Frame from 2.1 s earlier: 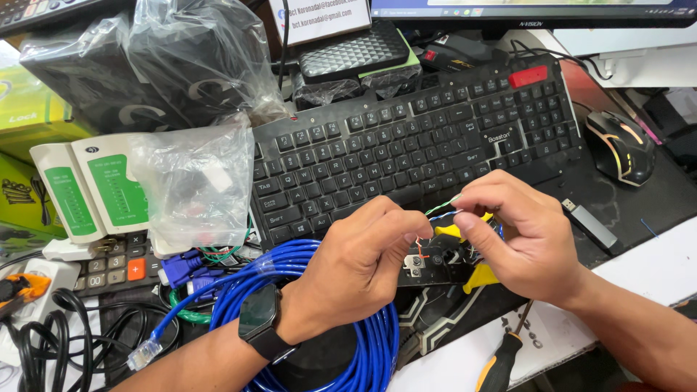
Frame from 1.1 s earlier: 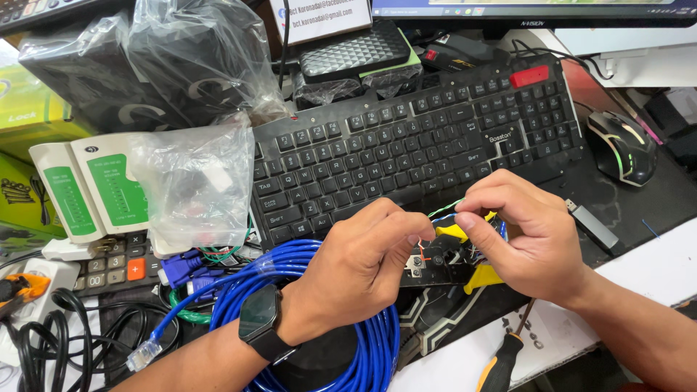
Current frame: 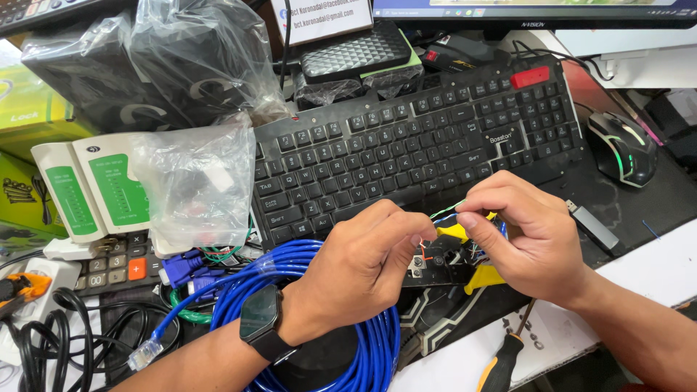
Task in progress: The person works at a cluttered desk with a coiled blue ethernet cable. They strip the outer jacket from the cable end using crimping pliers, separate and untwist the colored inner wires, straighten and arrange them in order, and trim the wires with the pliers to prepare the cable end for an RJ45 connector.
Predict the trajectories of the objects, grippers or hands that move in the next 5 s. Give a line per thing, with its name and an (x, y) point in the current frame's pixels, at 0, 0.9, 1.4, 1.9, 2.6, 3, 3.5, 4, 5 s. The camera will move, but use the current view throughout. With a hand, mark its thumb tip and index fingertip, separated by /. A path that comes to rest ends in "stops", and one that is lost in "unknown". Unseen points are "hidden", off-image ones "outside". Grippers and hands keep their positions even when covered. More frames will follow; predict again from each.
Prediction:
left hand: (416, 242)/(429, 232) (413, 228)/(421, 221) (411, 225)/(420, 220) (414, 228)/(423, 221) (419, 234)/(427, 224) (416, 230)/(424, 219) (416, 233)/(425, 222) (418, 236)/(427, 225) (417, 238)/(428, 227)
right hand: (464, 218)/(466, 207) (464, 223)/(462, 211) (465, 231)/(456, 218) (472, 229)/(460, 222) (474, 229)/(457, 228) (471, 217)/(461, 208) (466, 216)/(460, 205) stops

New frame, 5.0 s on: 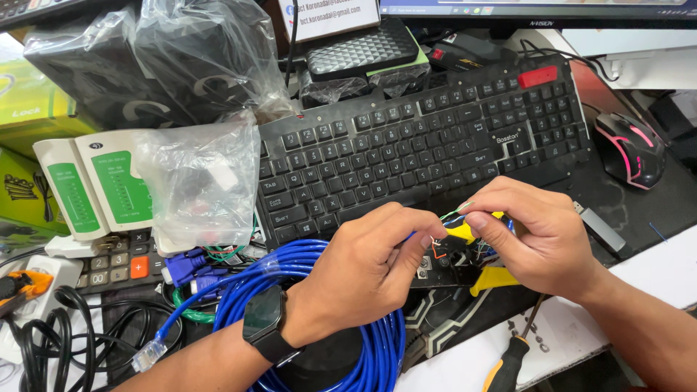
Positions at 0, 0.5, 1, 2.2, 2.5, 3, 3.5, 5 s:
blue ethernet cable with stripped end: (442, 222) (442, 222) (443, 222) (443, 224) (441, 223) (426, 221) (425, 218) (439, 235)
left hand: (425, 239)/(437, 229) (426, 241)/(438, 228) (426, 241)/(438, 228) (426, 243)/(437, 230) (426, 233)/(434, 221) (420, 229)/(413, 207) (421, 228)/(414, 209) (434, 245)/(432, 237)
right hand: (472, 220)/(468, 209) (472, 220)/(468, 209) (472, 220)/(468, 209) (471, 222)/(467, 212) (474, 222)/(467, 213) (460, 240)/(454, 229) (467, 229)/(463, 220) (472, 225)/(482, 222)

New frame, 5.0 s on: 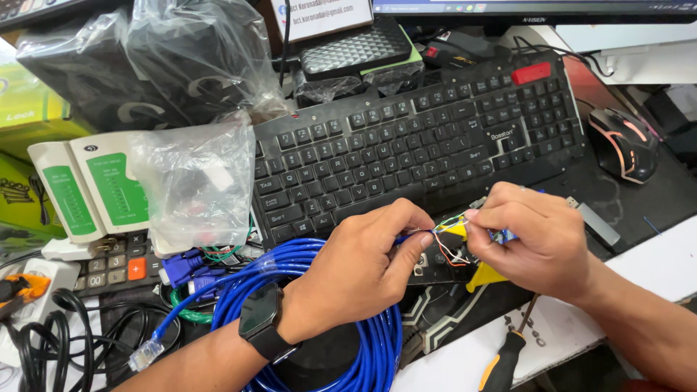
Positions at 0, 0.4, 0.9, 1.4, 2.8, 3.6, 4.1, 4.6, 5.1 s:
blue ethernet cable with stripped end: (433, 231) (431, 229) (428, 223) (430, 225) (429, 227) (428, 227) (427, 224) (427, 223) (420, 218)
left hand: (428, 241)/(426, 233) (427, 237)/(424, 226) (423, 229)/(423, 219) (423, 229)/(423, 219) unknown
right hand: (467, 220)/(476, 217) (463, 246)/(478, 240) (456, 233)/(457, 217) (461, 240)/(464, 224) (478, 240)/(460, 232) (475, 242)/(460, 233) (468, 245)/(454, 230) (473, 236)/(456, 215) (465, 238)/(455, 225)

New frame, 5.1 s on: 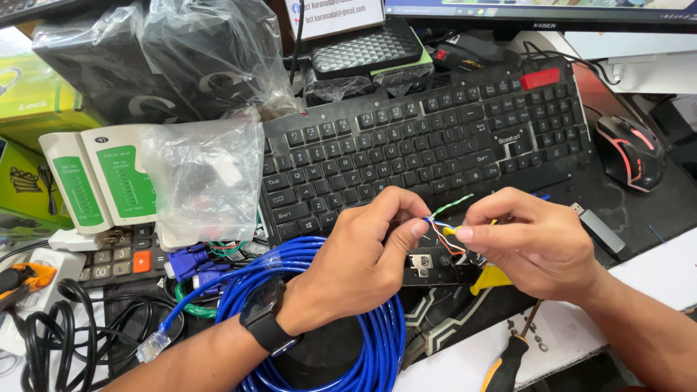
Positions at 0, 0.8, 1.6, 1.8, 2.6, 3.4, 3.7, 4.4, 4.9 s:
blue ethernet cable with stripped end: (428, 220) (431, 226) (435, 229) (434, 229) (434, 229) (428, 219) (440, 233) (427, 218) (412, 199)
left hand: (422, 224)/(422, 215) (425, 229)/(425, 220) (428, 233)/(428, 223) (427, 231)/(427, 221) (427, 233)/(429, 223) (422, 222)/(421, 213) (431, 241)/(434, 235) (419, 221)/(416, 218) (404, 202)/(408, 204)
right hand: (471, 241)/(462, 227) (476, 236)/(461, 230) (473, 247)/(459, 234) (471, 249)/(456, 232) (483, 259)/(455, 237) (477, 236)/(463, 229) (474, 218)/(471, 213) (464, 224)/(465, 220) (449, 197)/(439, 202)

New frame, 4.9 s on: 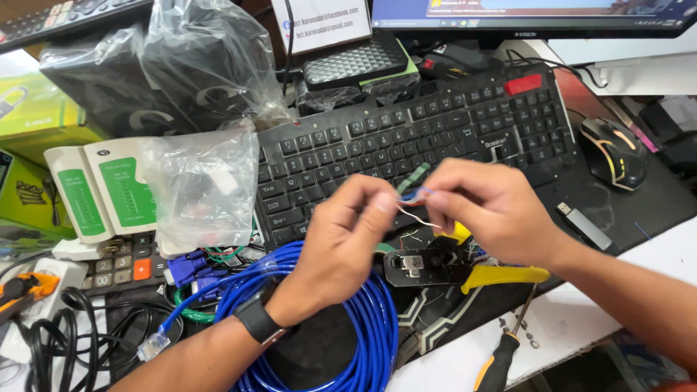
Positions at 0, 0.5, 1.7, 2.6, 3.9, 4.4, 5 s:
blue ethernet cable with stripped end: (399, 200) (350, 170) (364, 176) (374, 191) (361, 180) (356, 186) (359, 189)
left hand: (390, 203)/(395, 205) (340, 170)/(355, 171) (362, 191)/(373, 175) (362, 196)/(368, 193) (350, 185)/(356, 184) (343, 187)/(351, 184) (346, 189)/(354, 187)
right hand: (434, 198)/(426, 203) (391, 162)/(380, 166) (383, 171)/(382, 152) (396, 166)/(398, 164) (390, 162)/(402, 154) (393, 144)/(380, 150) (411, 176)/(390, 174)

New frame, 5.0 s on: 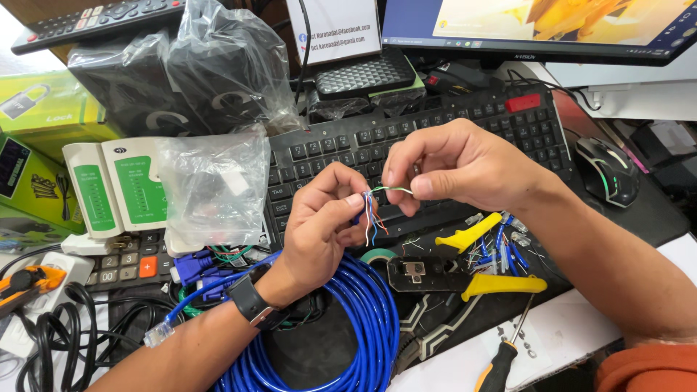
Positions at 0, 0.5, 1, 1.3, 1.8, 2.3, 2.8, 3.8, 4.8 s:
blue ethernet cable with stripped end: (367, 196) (378, 203) (372, 190) (369, 189) (402, 233) (421, 247) (377, 185) (418, 221) (383, 198)
left hand: (354, 196)/(362, 195) (366, 204)/(373, 204) (361, 194)/(367, 193) (359, 194)/(364, 193) (390, 232)/(394, 233) (413, 245)/(415, 242) (370, 190)/(375, 190) (409, 226)/(409, 219) (382, 201)/(385, 199)
right hand: (418, 186)/(398, 183) (428, 179)/(416, 187) (403, 206)/(384, 182) (401, 193)/(386, 176) (420, 197)/(412, 195) (432, 216)/(427, 214) (403, 182)/(405, 177) (426, 193)/(421, 176) (396, 193)/(394, 188)

